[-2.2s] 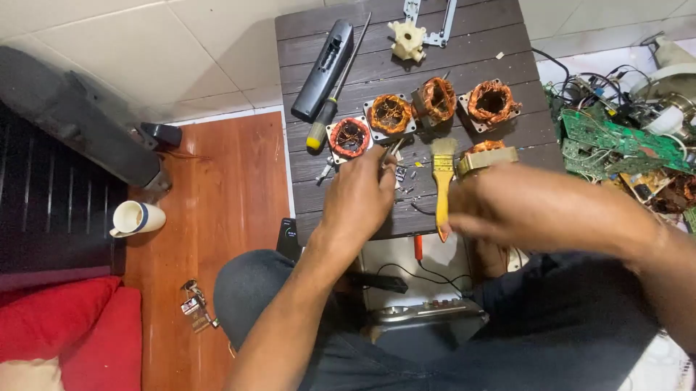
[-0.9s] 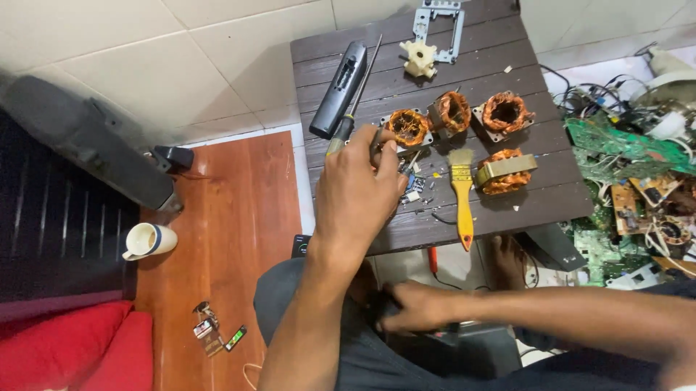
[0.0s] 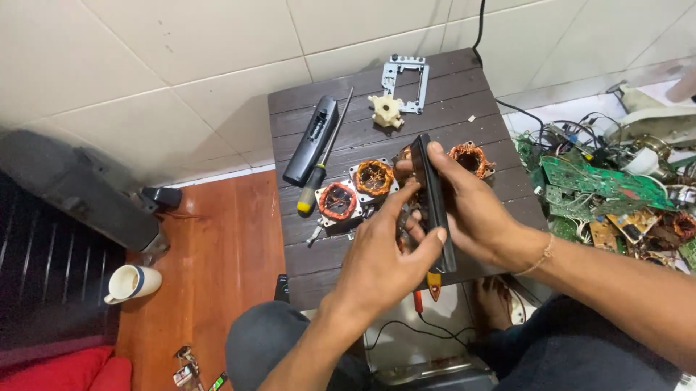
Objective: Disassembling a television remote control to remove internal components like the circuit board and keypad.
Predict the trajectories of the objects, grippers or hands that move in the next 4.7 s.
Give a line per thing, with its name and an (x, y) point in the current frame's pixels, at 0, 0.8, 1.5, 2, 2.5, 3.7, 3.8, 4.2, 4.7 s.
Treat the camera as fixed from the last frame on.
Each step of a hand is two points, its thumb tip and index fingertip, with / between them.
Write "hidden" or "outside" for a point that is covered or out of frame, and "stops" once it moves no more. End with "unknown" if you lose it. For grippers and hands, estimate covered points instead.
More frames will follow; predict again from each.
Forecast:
black TV remote control: (433, 203) (425, 185) (385, 155) (410, 140) (439, 116) (428, 111) (430, 112) (444, 122) (459, 122)
red-handled pliers: (405, 230) (408, 231) (380, 214) (373, 222) (507, 342) (407, 223) (402, 219) (403, 214) (402, 212)
left hand: (439, 230)/(416, 185) (428, 248)/(417, 168) (397, 233)/(374, 160) (399, 217)/(375, 182) (527, 370)/(552, 352) (415, 236)/(411, 230) (407, 232)/(404, 222) (389, 249)/(399, 233) (394, 238)/(396, 215)
right hand: (433, 142)/(392, 165) (434, 117)/(402, 137) (386, 190)/(369, 167) (401, 158)/(393, 154) (446, 107)/(415, 127) (411, 152)/(412, 123) (405, 161)/(419, 122) (411, 170)/(425, 141) (412, 160)/(427, 131)

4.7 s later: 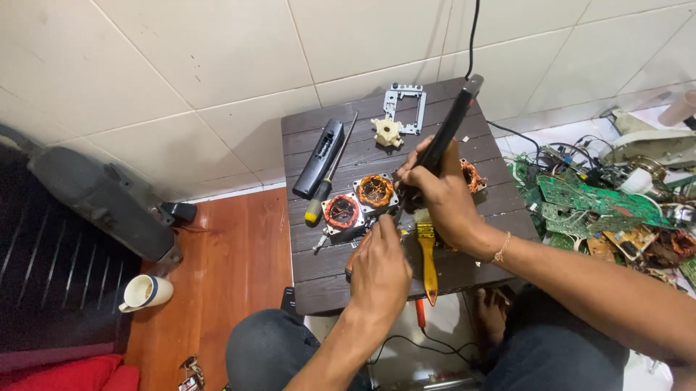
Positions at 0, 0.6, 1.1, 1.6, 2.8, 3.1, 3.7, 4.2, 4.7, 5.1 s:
black TV remote control: (443, 139) (435, 141) (424, 142) (420, 150) (416, 166) (389, 151) (392, 154) (380, 198) (400, 180) (407, 163)
red-handled pliers: (397, 220) (401, 223) (399, 225) (392, 227) (396, 228) (370, 220) (338, 227) (343, 230) (365, 244) (375, 242)
left hand: (390, 243)/(392, 223) (404, 245)/(400, 230) (398, 245)/(400, 232) (393, 245)/(397, 233) (404, 244)/(403, 230) (377, 234)/(382, 219) (363, 221)/(372, 218) (379, 230)/(364, 194) (386, 237)/(381, 225) (391, 237)/(382, 218)
right hand: (403, 171)/(416, 148) (403, 144)/(407, 153) (418, 127)/(399, 155) (411, 137)/(396, 159) (394, 163)/(394, 170) (366, 170)/(367, 174) (369, 193)/(379, 170) (375, 205)/(370, 174) (402, 201)/(406, 115) (424, 147)/(387, 142)

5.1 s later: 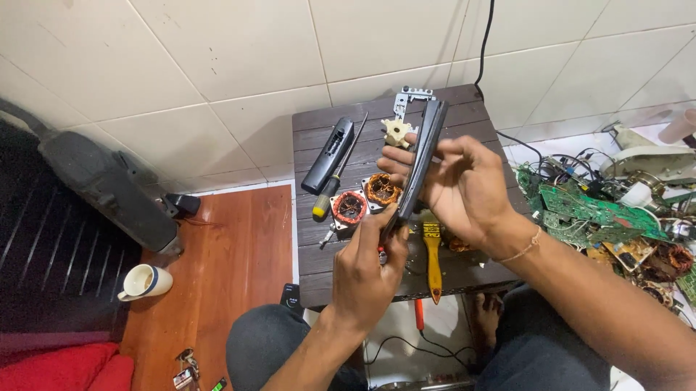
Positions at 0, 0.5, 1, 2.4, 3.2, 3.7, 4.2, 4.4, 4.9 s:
black TV remote control: (422, 161) (449, 157) (449, 173) (448, 179) (451, 165) (452, 162) (436, 166) (436, 146) (433, 165)
red-handled pliers: (386, 237) (409, 233) (419, 237) (416, 229) (405, 256) (397, 242) (382, 234) (394, 231) (421, 233)
left hand: (402, 233)/(394, 213) (416, 239)/(414, 227) (424, 244)/(420, 242) (413, 237)/(412, 226) (418, 241)/(426, 239) (396, 223)/(409, 203) (393, 239)/(391, 219) (404, 232)/(414, 218) (429, 238)/(434, 236)
right hand: (440, 146)/(402, 140) (446, 130)/(436, 112) (456, 119)/(450, 112) (452, 116)/(451, 130) (482, 99)/(463, 119) (476, 113)/(462, 105) (426, 145)/(419, 110) (421, 163)/(417, 111) (426, 190)/(424, 142)

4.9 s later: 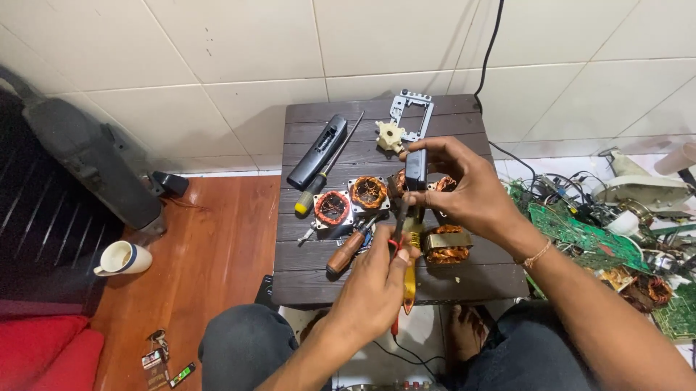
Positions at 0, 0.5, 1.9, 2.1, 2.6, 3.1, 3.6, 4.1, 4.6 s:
black TV remote control: (415, 176) (425, 188) (423, 187) (424, 186) (417, 186) (415, 193) (414, 189) (420, 189) (421, 191)
red-handled pliers: (396, 244) (396, 236) (401, 229) (401, 224) (397, 224) (396, 230) (381, 220) (396, 229) (397, 232)
left hand: (403, 250)/(409, 248) (402, 254)/(400, 242) (395, 245)/(400, 217) (388, 240)/(397, 209) (392, 238)/(396, 211) (397, 239)/(401, 223) (371, 230)/(382, 203) (390, 248)/(395, 228) (392, 251)/(393, 231)
right hand: (406, 201)/(409, 152) (424, 210)/(418, 160) (421, 208)/(421, 162) (418, 206)/(422, 162) (407, 201)/(420, 163) (413, 209)/(414, 163) (416, 211)/(410, 164) (421, 204)/(420, 156) (420, 202)/(422, 158)

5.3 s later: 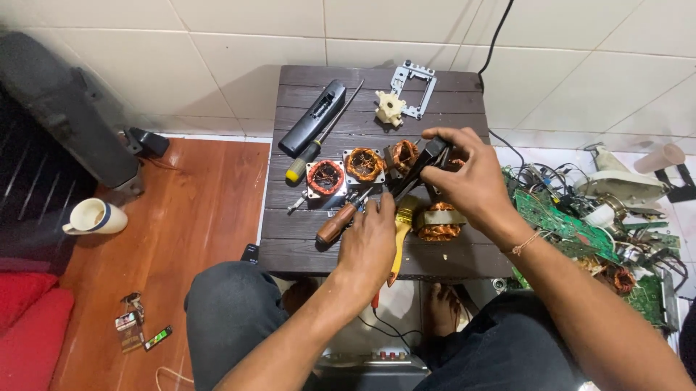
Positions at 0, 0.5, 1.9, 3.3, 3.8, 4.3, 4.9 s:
black TV remote control: (422, 166) (421, 163) (427, 160) (457, 148) (464, 153) (456, 168) (453, 166)
red-handled pliers: (387, 195) (404, 204) (388, 212) (409, 205) (394, 195) (396, 197) (375, 203)
black remote back cover: hidden hidden hidden (449, 145) (454, 150) (426, 147) (400, 162)
brown remote circuit board: hidden hidden hidden (460, 166) (473, 170) (445, 164) (445, 163)
left hand: (396, 226)/(385, 199) (415, 226)/(410, 220) (393, 234)/(388, 228) (396, 223)/(396, 206) (382, 219)/(383, 207) (436, 202)/(417, 204) (395, 194)/(394, 204)
right hand: (428, 177)/(426, 134) (425, 167)/(428, 130) (448, 138)/(445, 98) (492, 103)/(438, 121) (501, 106)/(442, 126) (444, 122)/(438, 133) (444, 123)/(438, 127)

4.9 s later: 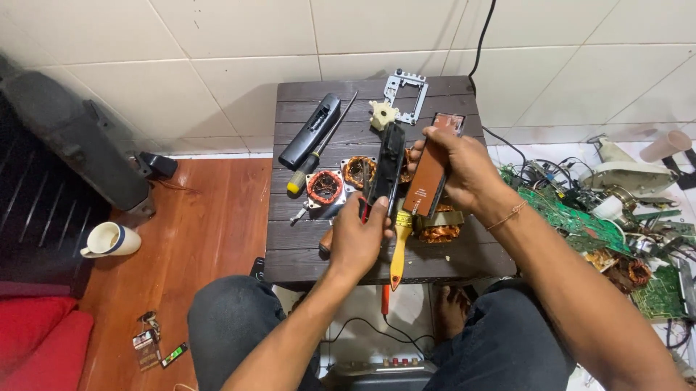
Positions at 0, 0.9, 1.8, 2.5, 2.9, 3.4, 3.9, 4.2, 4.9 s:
black TV remote control: (438, 168) (433, 175) (419, 173) (411, 174) (408, 176) (412, 177) (411, 177) (412, 177) (427, 184)
black remote back cover: (386, 168) (381, 187) (372, 178) stops
brown remote circuit board: (431, 166) (428, 174) (413, 172) (407, 173) (404, 175) (408, 176) (407, 176) (408, 175) (403, 181)
left hand: (384, 199)/(384, 209) (372, 215)/(363, 183) (403, 220)/(392, 191) (406, 228)/(389, 192) (392, 226)/(384, 192) (386, 225)/(387, 221) (389, 227)/(386, 226) (395, 229)/(391, 226) (390, 234)/(385, 241)
right hand: (425, 128)/(422, 131) (430, 120)/(412, 136) (426, 122)/(409, 127) (410, 126)/(399, 131) (407, 135)/(396, 134) (410, 139)/(401, 133) (410, 136)/(399, 129) (411, 137)/(401, 130) (410, 119)/(389, 123)

